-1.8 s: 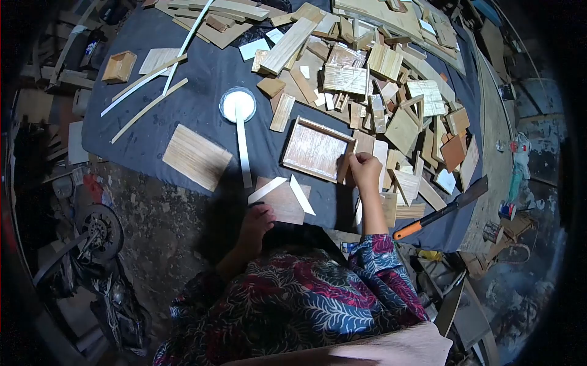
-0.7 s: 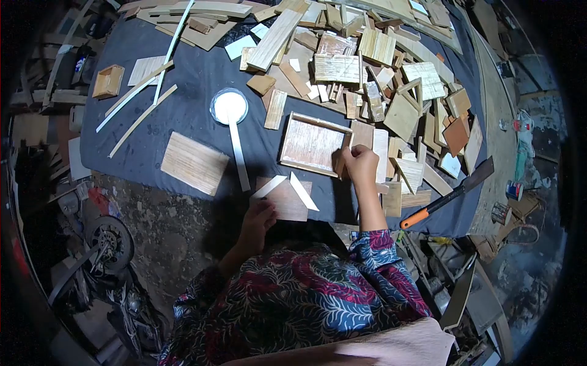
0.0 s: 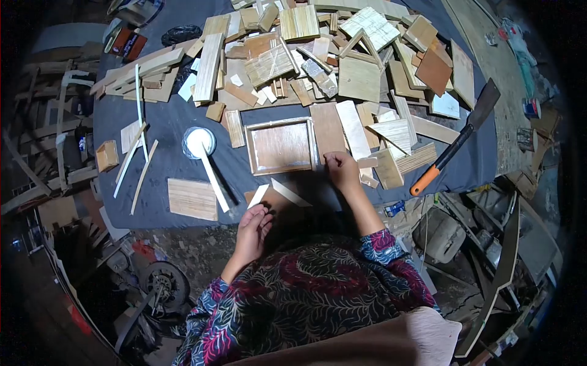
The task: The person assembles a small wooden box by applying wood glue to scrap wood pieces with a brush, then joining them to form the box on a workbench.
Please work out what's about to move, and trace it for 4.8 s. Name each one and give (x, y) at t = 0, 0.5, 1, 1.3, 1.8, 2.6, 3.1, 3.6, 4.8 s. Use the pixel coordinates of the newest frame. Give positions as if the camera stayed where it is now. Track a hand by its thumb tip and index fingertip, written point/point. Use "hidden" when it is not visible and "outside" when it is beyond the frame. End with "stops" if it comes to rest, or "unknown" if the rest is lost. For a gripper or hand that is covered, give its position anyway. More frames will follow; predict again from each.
left hand: (261, 212)/(262, 207) (260, 208)/(262, 202) (261, 212)/(263, 206) (278, 196)/(274, 191) (298, 175)/(297, 163) (276, 203)/(275, 197) (253, 229)/(252, 224) (239, 236)/(239, 231) (251, 233)/(251, 230)
right hand: (330, 157)/(327, 155) (307, 144)/(314, 136) (310, 144)/(313, 137) (308, 144)/(314, 136) (312, 141)/(315, 137) (316, 171)/(320, 167) stops

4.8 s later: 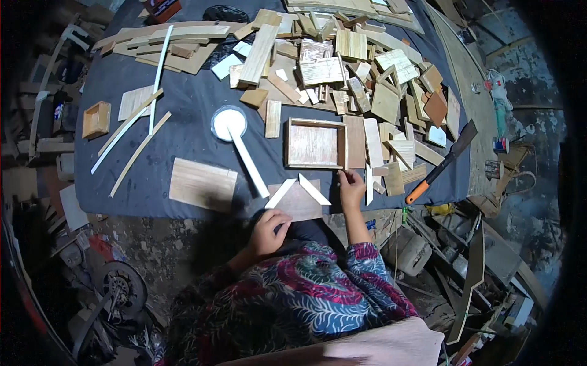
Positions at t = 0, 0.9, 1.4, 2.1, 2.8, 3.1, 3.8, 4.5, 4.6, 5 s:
shallow open wooden box: (316, 145) (322, 143) (323, 141) (324, 141) (322, 143) (320, 142) (320, 142) (319, 140) (320, 137) (317, 132)
left hand: (288, 223)/(289, 220) (342, 175)/(347, 162) (339, 168)/(344, 162) (337, 169)/(341, 163) (281, 159)/(277, 153) (276, 155)/(290, 155) (276, 153)/(282, 151) (275, 147)/(282, 150) (275, 146)/(282, 148) (278, 143)/(285, 142)
right hand: (341, 171)/(343, 171) (348, 173)/(348, 170) (346, 172)/(347, 170) (345, 173)/(345, 170) (349, 173)/(346, 163) (346, 178)/(344, 167) (349, 171)/(348, 165) (350, 160)/(348, 156) (349, 158)/(347, 153) (346, 154)/(345, 151)

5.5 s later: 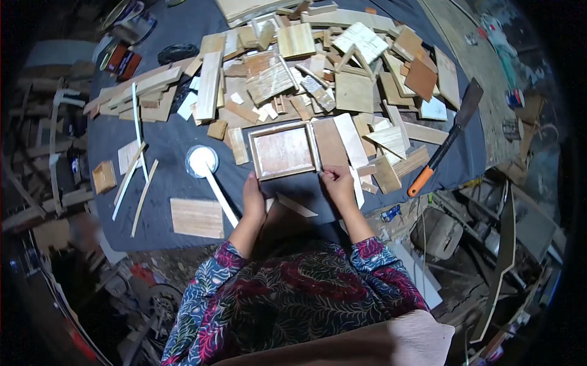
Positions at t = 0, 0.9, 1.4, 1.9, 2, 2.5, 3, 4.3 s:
right hand: (325, 173)/(325, 168) (323, 171)/(323, 168) (324, 170)/(324, 166) (319, 164)/(322, 160) (317, 156)/(321, 153) (316, 151)/(320, 150) (318, 150)/(322, 149) (314, 145)/(319, 144)

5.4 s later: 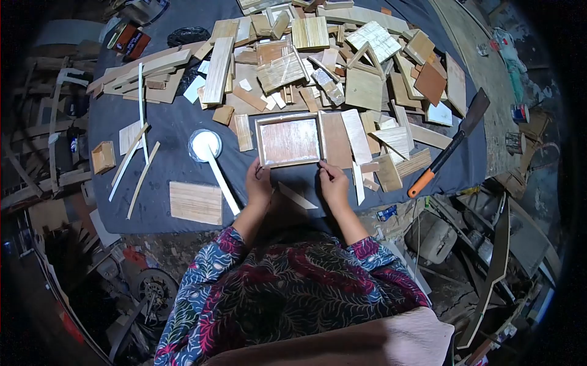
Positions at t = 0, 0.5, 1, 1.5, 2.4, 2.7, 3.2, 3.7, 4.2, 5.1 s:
left hand: (267, 167)/(264, 157) (267, 167)/(268, 158) (266, 167)/(267, 158) (267, 166)/(265, 156) (276, 175)/(266, 160) (278, 181)/(267, 161) (273, 172)/(265, 158) (264, 170)/(252, 161) (309, 168)/(308, 157) (313, 168)/(315, 154)
right hand: (324, 169)/(322, 162) (324, 167)/(322, 161) (331, 154)/(332, 151) (323, 150)/(327, 149) (329, 162)/(331, 157) (325, 164)/(325, 161) (326, 159)/(327, 155) (322, 153)/(325, 152) (320, 151)/(323, 150) (325, 146)/(325, 149)

